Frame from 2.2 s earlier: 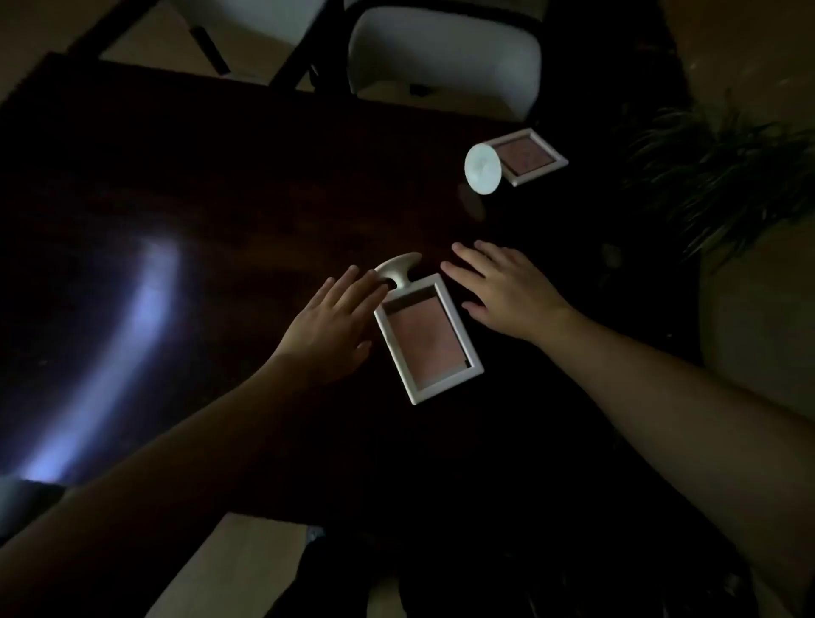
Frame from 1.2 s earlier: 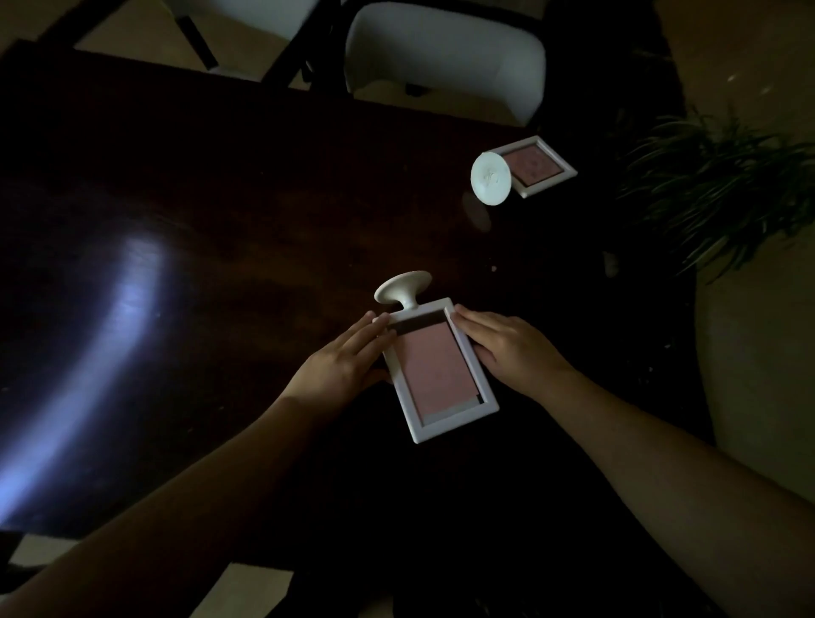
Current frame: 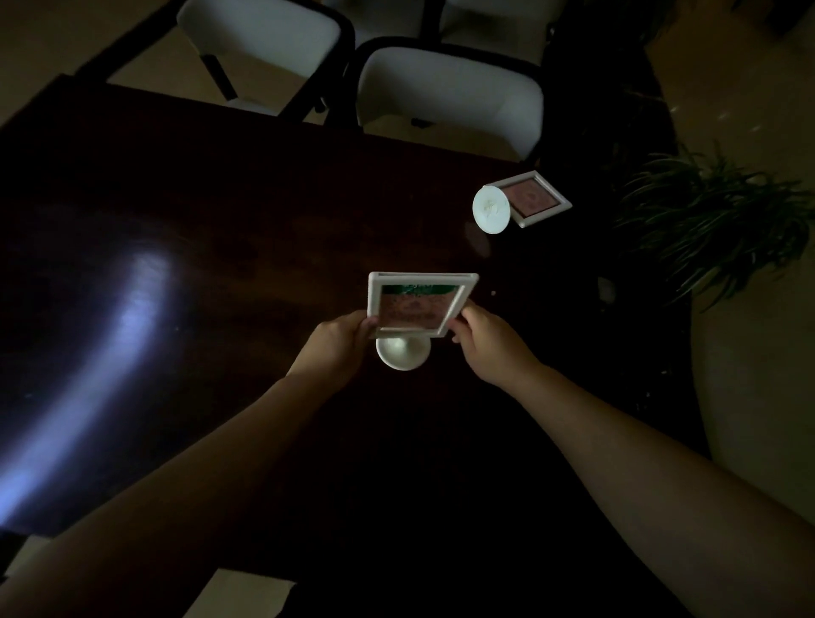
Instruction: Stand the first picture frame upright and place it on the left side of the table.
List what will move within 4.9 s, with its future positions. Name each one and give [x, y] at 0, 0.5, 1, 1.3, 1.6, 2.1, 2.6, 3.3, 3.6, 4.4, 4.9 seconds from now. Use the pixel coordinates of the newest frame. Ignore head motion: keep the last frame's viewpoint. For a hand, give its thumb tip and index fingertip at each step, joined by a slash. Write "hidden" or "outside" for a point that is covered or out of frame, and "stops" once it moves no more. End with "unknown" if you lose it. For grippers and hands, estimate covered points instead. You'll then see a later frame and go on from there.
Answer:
white picture frame with green-topped pink card: [415, 311] [411, 311] [411, 309] [406, 305] [386, 304] [309, 307] [189, 317] [91, 287] [61, 259] outside outside
left hand: [373, 317]/[376, 333] [384, 376]/[361, 348] [407, 402]/[394, 357] [401, 397]/[391, 354] [381, 396]/[370, 353] [304, 401]/[296, 356] [197, 413]/[195, 366] [124, 379]/[116, 336] [106, 354]/[96, 313] [10, 298]/[7, 260] outside
right hand: [450, 320]/[444, 310] [440, 360]/[444, 342] [427, 386]/[421, 352] [420, 384]/[416, 351] [398, 384]/[396, 350] [324, 384]/[325, 351] [223, 394]/[228, 359] [147, 361]/[152, 329] [126, 337]/[131, 307] [38, 287]/[47, 259] [26, 262]/[27, 235]

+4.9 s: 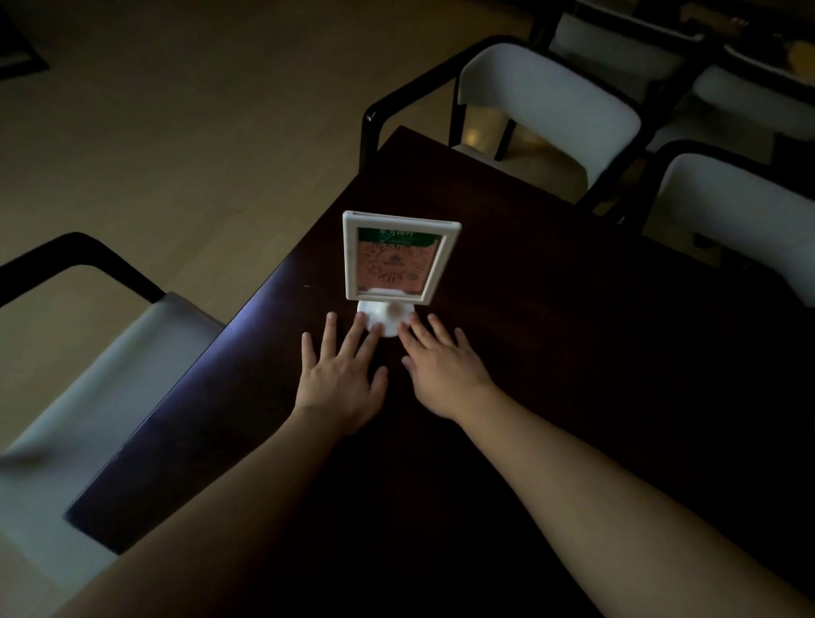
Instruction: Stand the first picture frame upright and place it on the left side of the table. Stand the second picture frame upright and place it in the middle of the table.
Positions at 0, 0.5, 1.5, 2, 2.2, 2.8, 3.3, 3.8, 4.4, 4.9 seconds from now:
white picture frame with green-topped pink card: [395, 266] [377, 253] [366, 257] stops
left hand: [385, 365]/[373, 319] [374, 355]/[362, 309] [673, 498]/[646, 388] outside outside outside outside outside outside outside
right hand: [404, 355]/[400, 319] [397, 346]/[388, 308] [711, 523]/[763, 453] outside outside outside outside outside outside outside

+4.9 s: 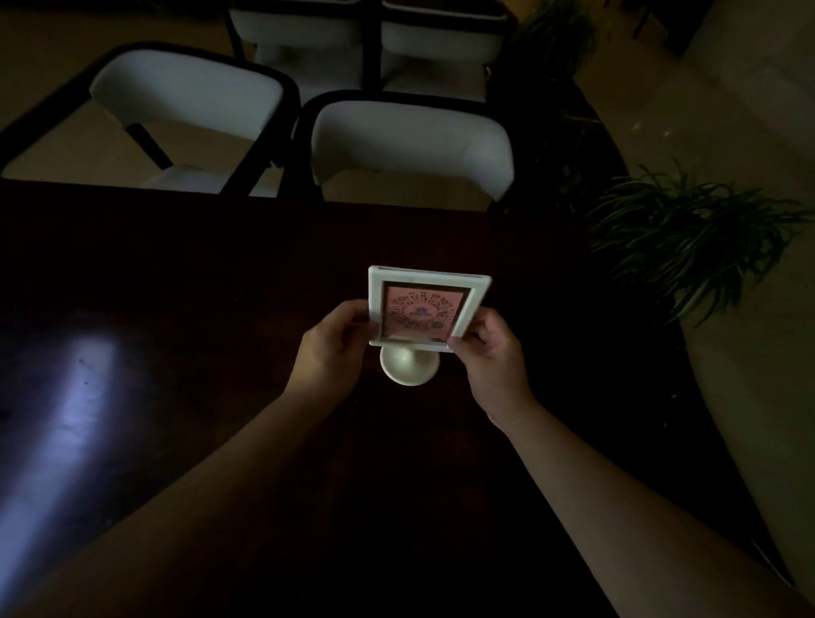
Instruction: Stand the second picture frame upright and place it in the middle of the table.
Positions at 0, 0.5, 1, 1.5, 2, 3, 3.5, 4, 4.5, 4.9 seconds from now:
white picture frame with brown-bordered pink card: [420, 315] [418, 313] [416, 315] [390, 317] [281, 348] [20, 379] outside outside outside outside
left hand: [370, 326]/[381, 311] [381, 373]/[363, 331] [425, 423]/[405, 365] [401, 423]/[374, 368] [295, 457]/[270, 400] [57, 492]/[38, 435] outside outside outside outside
right hand: [450, 341]/[454, 314] [457, 349]/[466, 331] [432, 391]/[436, 346] [406, 399]/[405, 357] [302, 441]/[306, 389] [77, 480]/[85, 422] outside outside outside outside

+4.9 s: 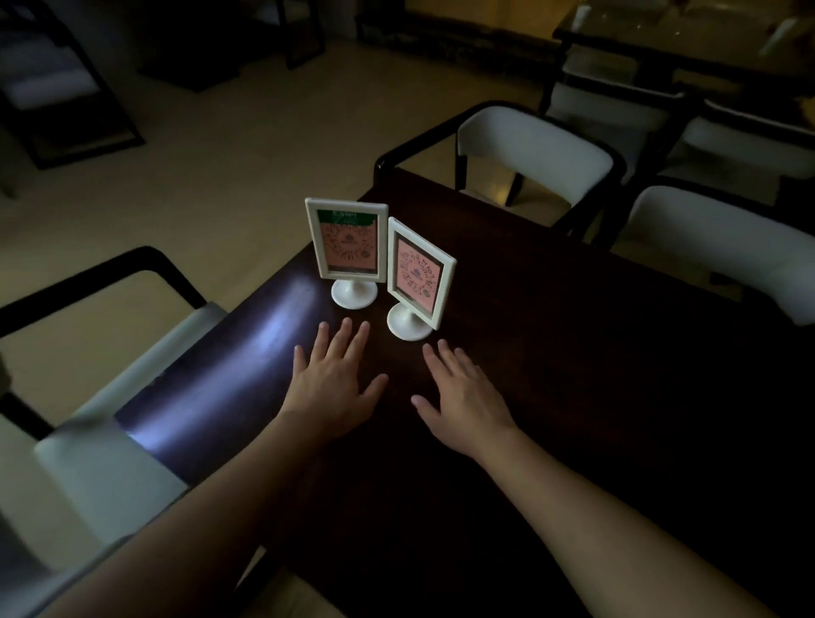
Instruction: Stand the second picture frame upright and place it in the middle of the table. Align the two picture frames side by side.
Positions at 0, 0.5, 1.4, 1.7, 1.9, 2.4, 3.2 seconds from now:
white picture frame with brown-bordered pink card: [416, 278] [416, 278] [404, 271] [405, 270] [404, 267] [399, 264] [396, 267]
left hand: [386, 376]/[362, 320] [371, 352]/[347, 286] [352, 204]/[371, 181] [359, 204]/[370, 201] [358, 205]/[370, 202] [351, 203]/[364, 205] [350, 204]/[363, 206]
right hand: [413, 394]/[429, 340] [419, 353]/[444, 288] [413, 237]/[422, 215] [413, 235]/[418, 227] [415, 234]/[415, 228] [410, 231]/[410, 224] [405, 243]/[403, 229]

